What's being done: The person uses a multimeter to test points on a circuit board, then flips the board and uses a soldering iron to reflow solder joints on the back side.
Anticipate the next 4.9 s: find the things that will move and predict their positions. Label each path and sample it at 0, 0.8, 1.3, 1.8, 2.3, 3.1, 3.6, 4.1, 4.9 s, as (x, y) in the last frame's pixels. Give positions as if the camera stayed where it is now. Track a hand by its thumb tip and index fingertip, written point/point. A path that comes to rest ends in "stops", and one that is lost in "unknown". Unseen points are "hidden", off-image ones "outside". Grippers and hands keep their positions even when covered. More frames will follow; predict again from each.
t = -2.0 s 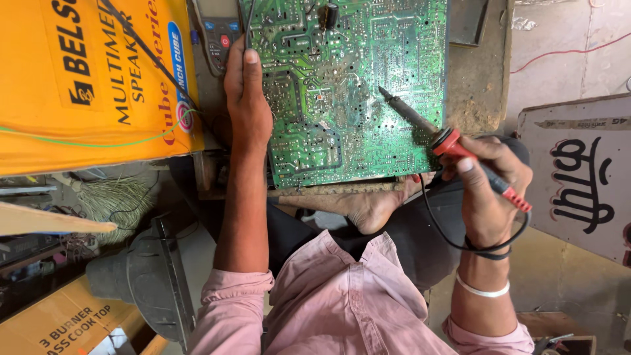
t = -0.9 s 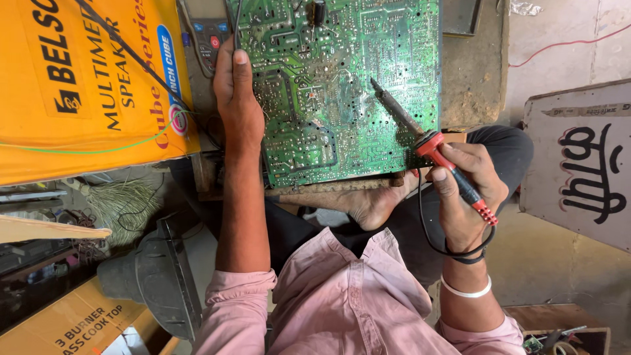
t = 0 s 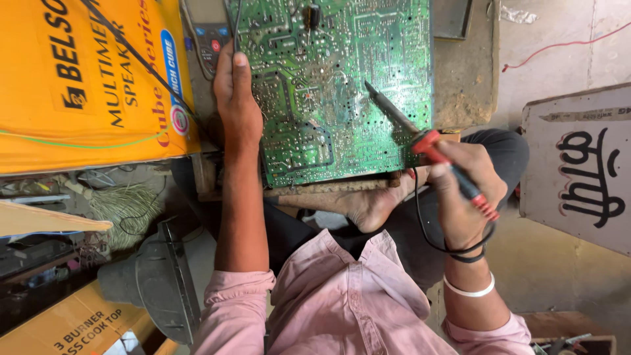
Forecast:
red and black soldering iron: (426, 143) (425, 133) (410, 143) (418, 140) (426, 139) (437, 133) (436, 129) (430, 133) (421, 143)
right hand: (432, 165)/(441, 146) (438, 151)/(438, 137) (417, 167)/(429, 147) (422, 161)/(434, 143) (441, 159)/(443, 138) (459, 150)/(454, 134) (455, 147)/(450, 135) (436, 154)/(446, 140) (423, 167)/(438, 148)

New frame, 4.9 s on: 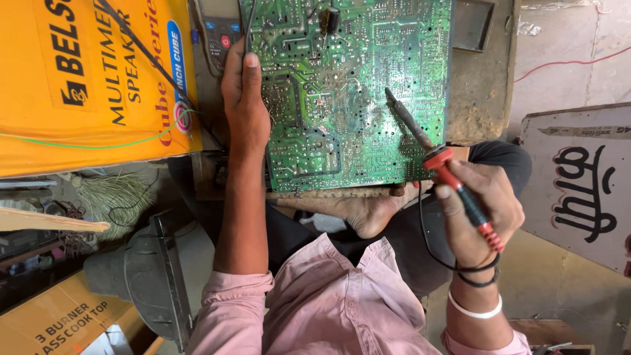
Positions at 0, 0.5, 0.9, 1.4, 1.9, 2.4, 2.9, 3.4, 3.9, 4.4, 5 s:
red and black soldering iron: (438, 159) (444, 161) (438, 164) (446, 162) (472, 172) (477, 179) (492, 186) (489, 187) (493, 190) (496, 190) (495, 182)
left hand: (248, 58)/(262, 37) (248, 59)/(260, 37) (251, 60)/(263, 37) (247, 59)/(262, 37) (249, 58)/(263, 32) (251, 55)/(263, 31) (248, 53)/(261, 32) (254, 51)/(261, 23) stops
right hand: (439, 185)/(454, 165) (444, 186)/(460, 169) (439, 191)/(455, 171) (450, 186)/(464, 171) (495, 197)/(488, 180) (500, 203)/(494, 187) (514, 210)/(506, 194) (504, 207)/(504, 196) (508, 208)/(506, 197) (505, 209)/(518, 196) (507, 209)/(507, 192)

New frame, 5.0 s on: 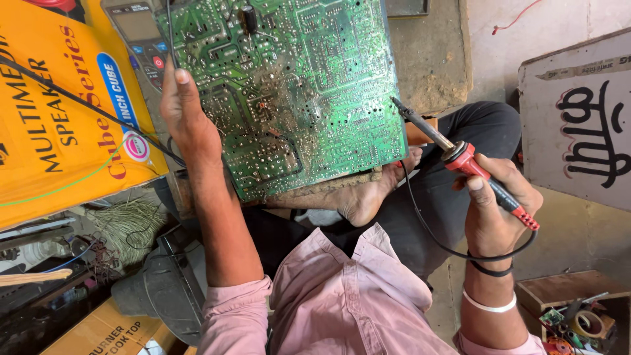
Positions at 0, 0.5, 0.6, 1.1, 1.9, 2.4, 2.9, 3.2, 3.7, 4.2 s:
red and black soldering iron: (458, 156) (453, 150) (455, 151) (462, 153) (462, 150) (408, 169) (376, 158) (386, 154) (385, 159) (379, 150)
left hand: (180, 74)/(185, 41) (180, 76)/(185, 42) (178, 77)/(184, 44) (180, 76)/(187, 45) (183, 81)/(185, 49) stops
right hand: (472, 182)/(473, 163) (464, 173)/(470, 159) (466, 172)/(474, 159) (469, 175)/(479, 161) (473, 172)/(482, 155) (428, 198)/(431, 172) (383, 181)/(398, 161) (395, 178)/(408, 158) (392, 178)/(406, 162) (390, 170)/(399, 153)

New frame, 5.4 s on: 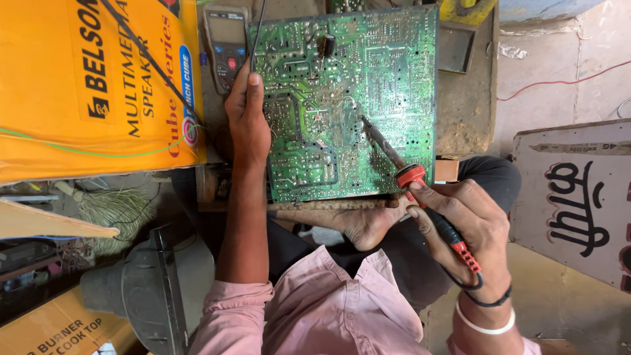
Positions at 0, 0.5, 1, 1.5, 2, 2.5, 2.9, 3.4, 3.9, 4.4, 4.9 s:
red and black soldering iron: (410, 177) (410, 178) (420, 163) (422, 166) (431, 163) (430, 167) (421, 172) (412, 175) (411, 177) (411, 180) (404, 181)
right hand: (415, 210)/(420, 187) (414, 212)/(418, 190) (428, 189)/(435, 172) (427, 196)/(434, 175) (439, 190)/(450, 173) (435, 190)/(448, 176) (427, 196)/(436, 180) (416, 202)/(423, 185) (414, 203)/(424, 187) (411, 203)/(423, 188) (406, 205)/(410, 190)

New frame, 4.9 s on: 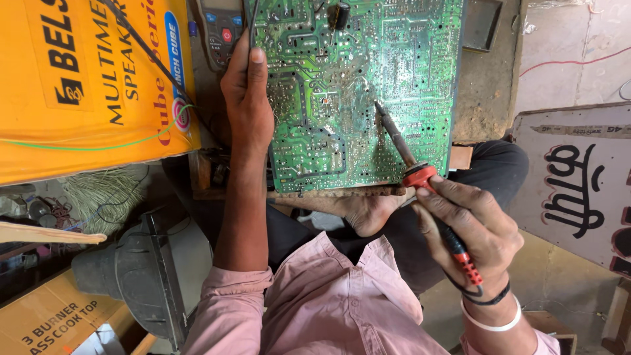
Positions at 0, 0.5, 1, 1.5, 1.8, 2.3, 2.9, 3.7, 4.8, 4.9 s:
red and black soldering iron: (419, 176) (411, 181) (413, 179) (430, 170) (434, 166) (435, 168) (445, 165) (467, 138) (456, 165) (457, 162)
right hand: (420, 202)/(426, 187) (408, 204)/(415, 193) (414, 204)/(423, 190) (435, 189)/(446, 177) (436, 189)/(452, 176) (436, 192)/(450, 175) (445, 188)/(460, 175) (473, 162)/(490, 146) (458, 189)/(478, 175) (458, 188)/(481, 175)

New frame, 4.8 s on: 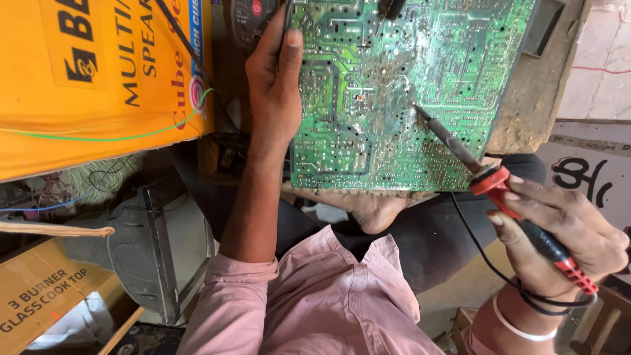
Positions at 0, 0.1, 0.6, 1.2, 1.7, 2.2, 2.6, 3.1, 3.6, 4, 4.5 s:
red and black soldering iron: (490, 180) (492, 178) (497, 165) (515, 143) (474, 178) (462, 183) (463, 182) (468, 183) (465, 181) (470, 179) (477, 176)
right hand: (489, 206)/(513, 195) (489, 205)/(516, 194) (499, 194)/(523, 180) (529, 175)/(547, 157) (477, 204)/(492, 197) (461, 209)/(474, 198) (460, 206)/(475, 199) (465, 209)/(482, 199) (461, 206)/(479, 197) (465, 202)/(488, 191) (487, 197)/(502, 183)

